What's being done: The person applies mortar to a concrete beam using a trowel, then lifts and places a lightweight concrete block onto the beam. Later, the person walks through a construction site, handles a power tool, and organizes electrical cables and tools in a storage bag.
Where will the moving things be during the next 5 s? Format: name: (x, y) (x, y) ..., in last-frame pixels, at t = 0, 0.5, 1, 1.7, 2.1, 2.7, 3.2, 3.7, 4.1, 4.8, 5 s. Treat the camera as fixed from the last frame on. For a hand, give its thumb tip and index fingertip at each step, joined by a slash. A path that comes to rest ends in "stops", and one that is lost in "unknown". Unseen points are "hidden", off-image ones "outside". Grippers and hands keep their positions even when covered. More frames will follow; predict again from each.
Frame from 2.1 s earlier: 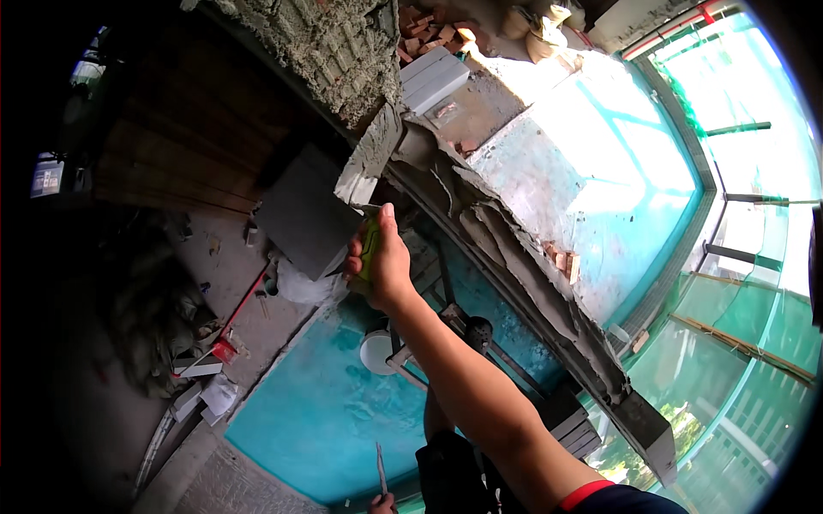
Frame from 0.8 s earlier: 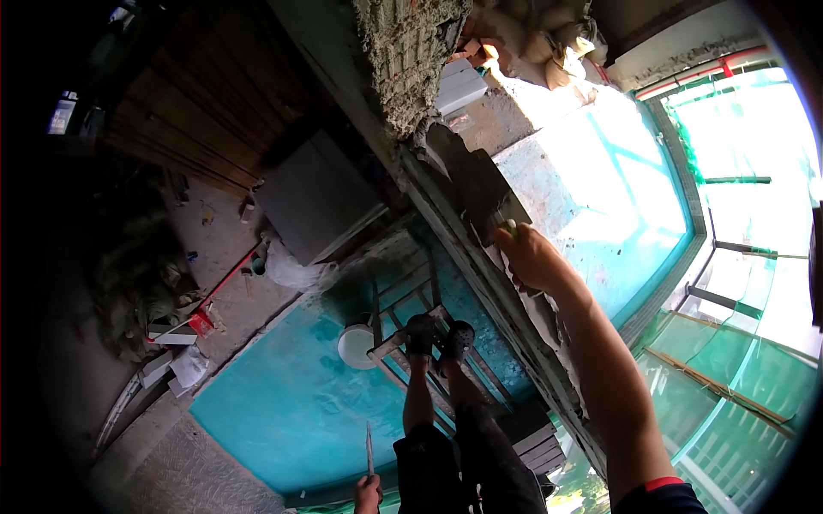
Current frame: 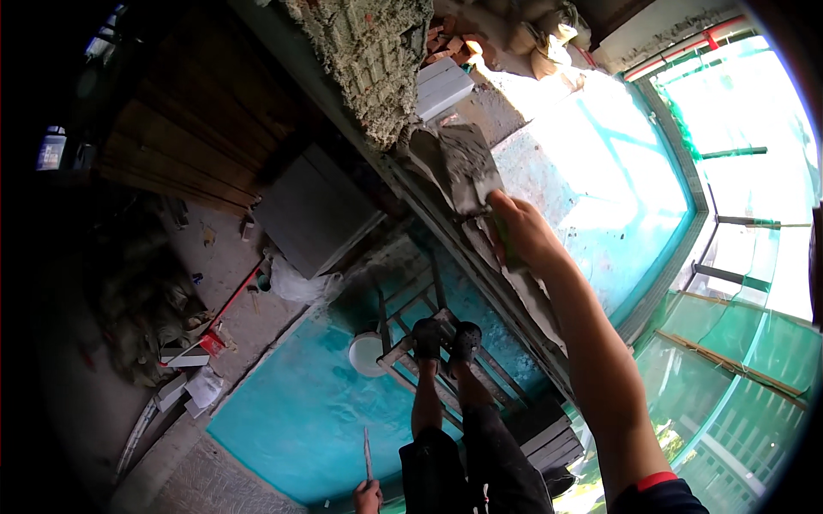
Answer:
green-handled trowel: (478, 182) (568, 267) (465, 254) (418, 232) (404, 208) (476, 293) (490, 338) (490, 362) (539, 431) (556, 462) (551, 458)
metal brick trowel (cleaver): (368, 457) (372, 454) (365, 454) (371, 457) (367, 459) (360, 456) (335, 434) (338, 386) (378, 367) (419, 409) (414, 388)
left hand: (373, 482)/(376, 486) (379, 476)/(381, 483) (373, 476)/(374, 483) (374, 481)/(376, 488) (373, 481)/(375, 492) (365, 474)/(367, 482) (335, 451)/(335, 459) (329, 404)/(326, 411) (365, 385)/(360, 393) (410, 425)/(406, 432) (404, 406)/(398, 410)
right hand: (497, 191)/(491, 224) (570, 281)/(569, 300) (436, 298)/(452, 293) (410, 283)/(421, 273) (409, 268)/(423, 258) (466, 348)/(481, 341) (491, 385)/(503, 379) (495, 403)/(501, 394) (533, 457)/(543, 455) (542, 479)/(552, 477) (542, 474)/(554, 471)

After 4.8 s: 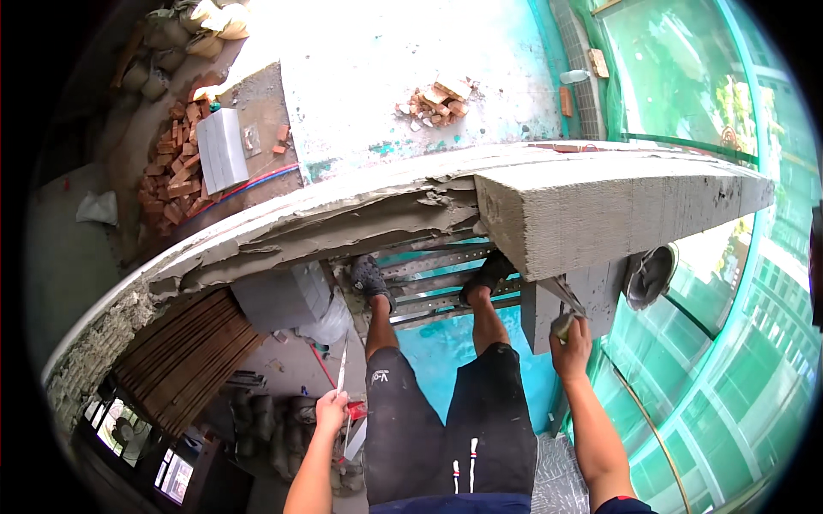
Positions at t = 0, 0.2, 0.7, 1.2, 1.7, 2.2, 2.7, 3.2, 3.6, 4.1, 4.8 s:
green-handled trowel: (558, 296) (522, 311) (555, 285) (655, 343) (644, 298) (634, 290) (619, 324) (484, 319) (544, 299) (575, 326) (610, 337)
metal brick trowel (cleaver): (341, 375) (322, 365) (282, 366) (307, 362) (363, 346) (370, 331) (366, 334) (308, 366) (314, 385) (332, 385) (328, 385)
left hand: (345, 393)/(348, 400) (325, 385)/(327, 391) (286, 385)/(289, 390) (305, 385)/(305, 393) (355, 385)/(355, 389) (366, 358)/(362, 360) (363, 365)/(359, 373) (311, 392)/(313, 397) (320, 407)/(322, 414) (337, 405)/(340, 407) (333, 405)/(335, 413)
right hand: (555, 333)/(566, 320) (529, 339)/(540, 325) (550, 331)/(560, 325) (638, 362)/(640, 370) (643, 307)/(646, 310) (636, 308)/(636, 318) (611, 358)/(612, 361) (530, 337)/(535, 320) (539, 323)/(542, 319) (579, 363)/(584, 359) (609, 383)/(612, 378)

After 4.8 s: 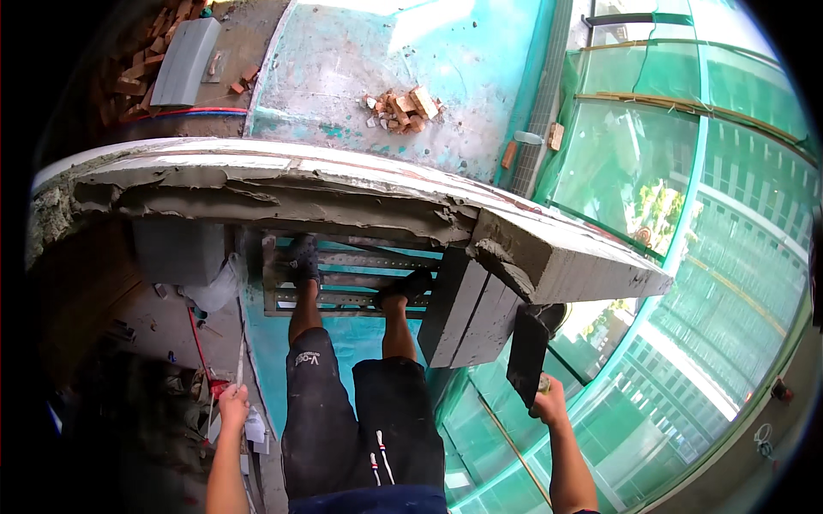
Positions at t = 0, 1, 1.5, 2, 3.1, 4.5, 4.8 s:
green-handled trowel: (532, 357) (557, 210) (528, 209) (542, 200) (546, 177) (549, 192) (566, 180)
metal brick trowel (cleaver): (240, 364) (281, 404) (325, 413) (314, 417) (327, 416) (337, 408) (336, 410)
left hand: (244, 387)/(245, 396) (289, 421)/(293, 429) (334, 431)/(339, 439) (321, 433)/(327, 439) (335, 432)/(341, 438) (346, 424)/(353, 427) (345, 425)/(352, 427)
right hand: (529, 392)/(531, 388) (612, 263)/(607, 263) (579, 230)/(566, 227) (589, 215)/(581, 214) (590, 173)/(586, 172) (601, 148)/(609, 153) (608, 133)/(608, 142)

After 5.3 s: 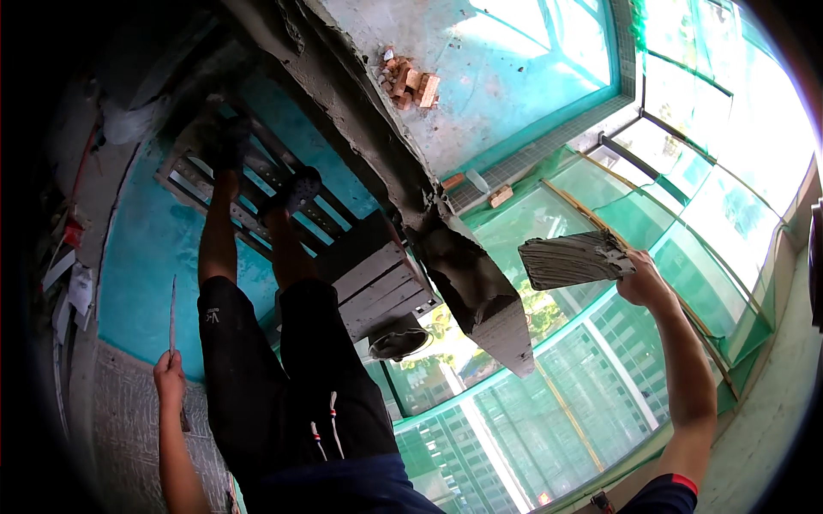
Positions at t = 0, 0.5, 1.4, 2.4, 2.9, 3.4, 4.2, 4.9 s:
green-handled trowel: (581, 260) (536, 290) (544, 278) (485, 341) (506, 402) (415, 309) (407, 408) (405, 353)
metal brick trowel (cleaver): (172, 329) (167, 328) (159, 329) (156, 307) (119, 289) (103, 259) (117, 204) (354, 351)
left hand: (174, 352)/(180, 358) (169, 352)/(176, 357) (161, 353)/(167, 359) (155, 331)/(159, 339) (117, 312)/(120, 319) (98, 284)/(99, 293) (103, 228)/(96, 242) (332, 370)/(332, 361)
right hand: (624, 275)/(615, 271) (556, 315)/(550, 309) (557, 309)/(552, 291) (510, 381)/(509, 366) (474, 430)/(482, 425) (375, 346)/(382, 346) (382, 412)/(380, 417) (335, 380)/(330, 373)

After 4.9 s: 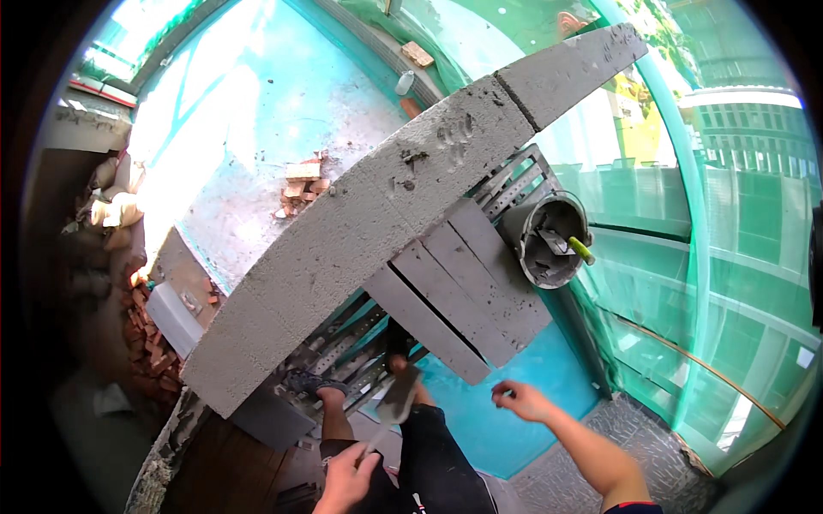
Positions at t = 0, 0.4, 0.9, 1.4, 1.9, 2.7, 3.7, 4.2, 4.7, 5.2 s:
metal brick trowel (cleaver): (390, 414) (332, 217) (285, 288) stops
grey lightweight concrete block: (426, 324) (426, 324) (426, 324) (423, 323) (412, 352) (211, 487) (181, 427) (193, 418) (190, 416) (198, 416)
left hand: (369, 455)/(368, 447) (294, 297)/(296, 263) (375, 299)/(363, 290) (380, 258)/(372, 266) (340, 323)/(334, 321) outside (156, 458)/(172, 454) (156, 452)/(174, 450) (150, 450)/(167, 448) (156, 447)/(175, 447)
right hand: (499, 397)/(499, 391) (472, 396)/(471, 395) (493, 386)/(483, 396) (490, 373)/(476, 374) (504, 395)/(493, 399) (331, 485)/(355, 457) (201, 422)/(232, 384) (199, 466)/(173, 433) (186, 432)/(164, 424) (204, 431)/(170, 421)

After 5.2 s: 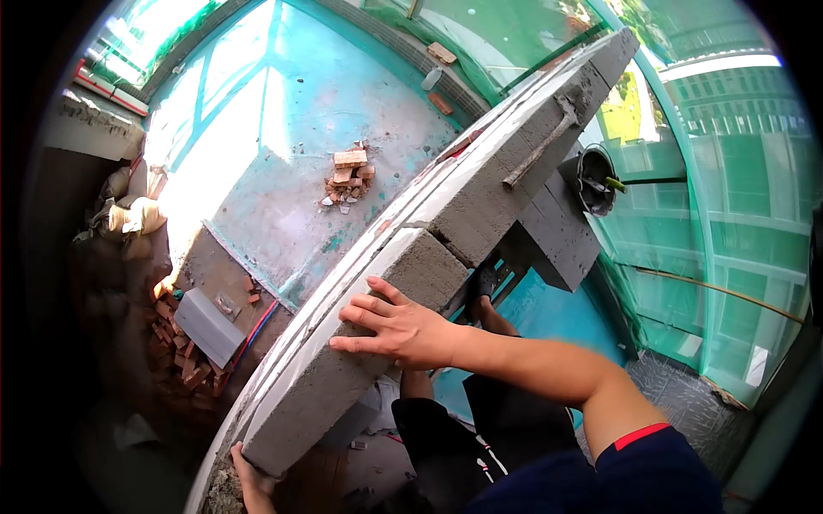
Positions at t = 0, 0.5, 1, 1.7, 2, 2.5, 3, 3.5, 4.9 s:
metal brick trowel (cleaver): (550, 136) (547, 135) (551, 119) (598, 173) (595, 247) (596, 259) (585, 282) (517, 366) (375, 415)
grey lightweight concrete block: (352, 347) (350, 356) (328, 333) (328, 333) (328, 333) (328, 333) (328, 333) (328, 333) (345, 362)
left hand: (239, 441)/(262, 438) (235, 446)/(266, 428) (443, 438)/(450, 435) (471, 383)/(472, 377) (445, 362)/(448, 357) (444, 373)/(446, 368) (439, 437)/(436, 430) (280, 458)/(277, 457) (315, 440)/(267, 457)
right hand: (388, 345)/(340, 341) (530, 166)/(545, 154) (536, 112)/(545, 124) (591, 203)/(593, 211) (607, 269)/(608, 272) (592, 279)/(597, 283) (594, 296)/(606, 299) (565, 389)/(563, 379) (433, 395)/(458, 379)

